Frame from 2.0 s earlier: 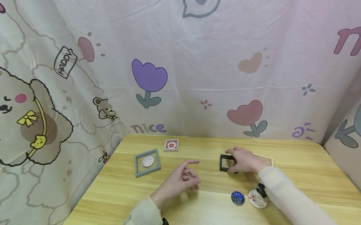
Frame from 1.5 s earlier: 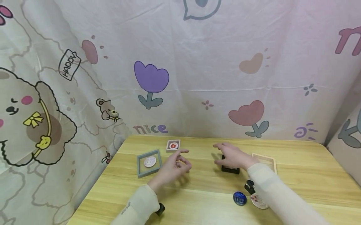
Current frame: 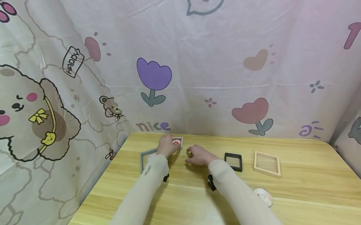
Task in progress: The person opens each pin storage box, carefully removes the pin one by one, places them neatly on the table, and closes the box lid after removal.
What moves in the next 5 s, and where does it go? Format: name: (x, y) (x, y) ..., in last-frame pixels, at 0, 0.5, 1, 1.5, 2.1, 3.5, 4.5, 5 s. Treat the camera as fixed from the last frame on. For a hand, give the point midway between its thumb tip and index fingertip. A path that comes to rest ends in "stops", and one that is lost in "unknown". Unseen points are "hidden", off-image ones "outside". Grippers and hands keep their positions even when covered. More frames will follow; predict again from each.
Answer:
small pink pin box: (177, 143) (177, 143) (177, 143) (180, 146) (185, 151) (192, 165) (194, 173) (195, 178)
round pin with red flower: (176, 143) (177, 143) (177, 143) (179, 146) (184, 151) (192, 165) (194, 173) (196, 178)
left hand: (172, 142) (173, 145) (174, 147) (176, 150) (181, 154) (187, 167) (185, 174) (188, 176)
right hand: (183, 158) (181, 158) (183, 158) (188, 156) (195, 153) (195, 165) (201, 178) (196, 182)

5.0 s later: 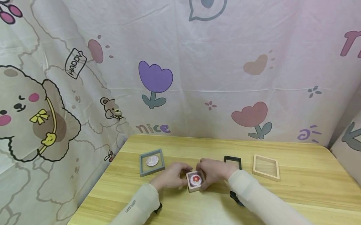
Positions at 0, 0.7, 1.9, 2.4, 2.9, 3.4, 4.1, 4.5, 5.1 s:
small pink pin box: (195, 181) (199, 176) (209, 177) stops
round pin with red flower: (196, 180) (200, 175) (209, 178) stops
left hand: (188, 179) (191, 177) (200, 180) stops
right hand: (196, 184) (200, 180) (206, 182) (208, 181) (208, 183) (210, 185) (208, 181) (207, 177) (207, 173)

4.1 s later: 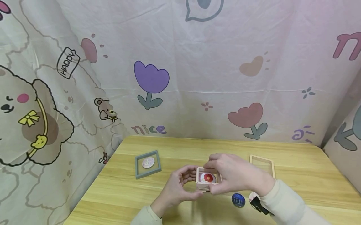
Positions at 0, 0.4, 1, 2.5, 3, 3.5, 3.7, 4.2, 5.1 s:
small pink pin box: (208, 179) (208, 180) (207, 180) (206, 172) stops
right hand: (206, 183) (205, 178) (205, 174) (207, 154) (207, 167) (200, 177) (199, 178) (198, 179) (198, 184)

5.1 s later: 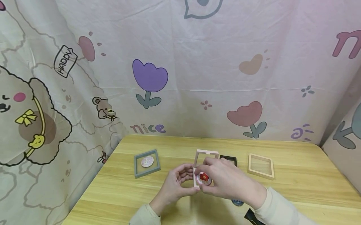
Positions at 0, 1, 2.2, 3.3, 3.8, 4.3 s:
small pink pin box: (205, 171) (191, 164) (194, 165) (201, 170) (206, 173) (204, 177)
round pin with red flower: (204, 178) (217, 179) (219, 197) stops
left hand: (195, 180) (182, 172) (185, 173) (191, 178) (195, 181) (195, 180)
right hand: (197, 184) (211, 183) (215, 205) (210, 156) (208, 156) (207, 165)

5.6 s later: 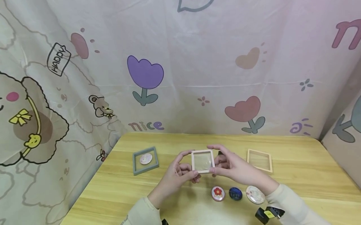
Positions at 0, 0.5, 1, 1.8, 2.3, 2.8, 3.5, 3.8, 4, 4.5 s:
left hand: (193, 163) (193, 163) (192, 163) (189, 161) (186, 165) (186, 168) (187, 170) (185, 169) (184, 168) (170, 163)
right hand: (205, 160) (204, 162) (203, 163) (199, 162) (200, 158) (203, 161) (203, 162) (203, 162) (203, 162) (183, 155)

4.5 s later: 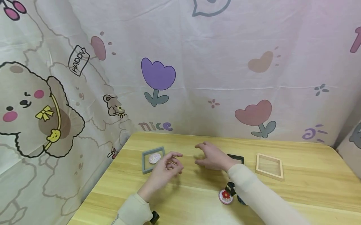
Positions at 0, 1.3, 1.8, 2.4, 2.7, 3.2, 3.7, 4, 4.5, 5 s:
gray box with pale pin: (153, 159) (151, 161) (150, 165) (152, 168) (154, 172) (164, 179) stops
left hand: (179, 163) (138, 161) (140, 165) (144, 169) (147, 173) (158, 180) (157, 183) (149, 179) (146, 175) (147, 176)
right hand: (192, 156) (157, 179) (152, 188) (158, 188) (165, 173) (169, 166) (166, 170) (169, 172) (170, 176) (169, 179)

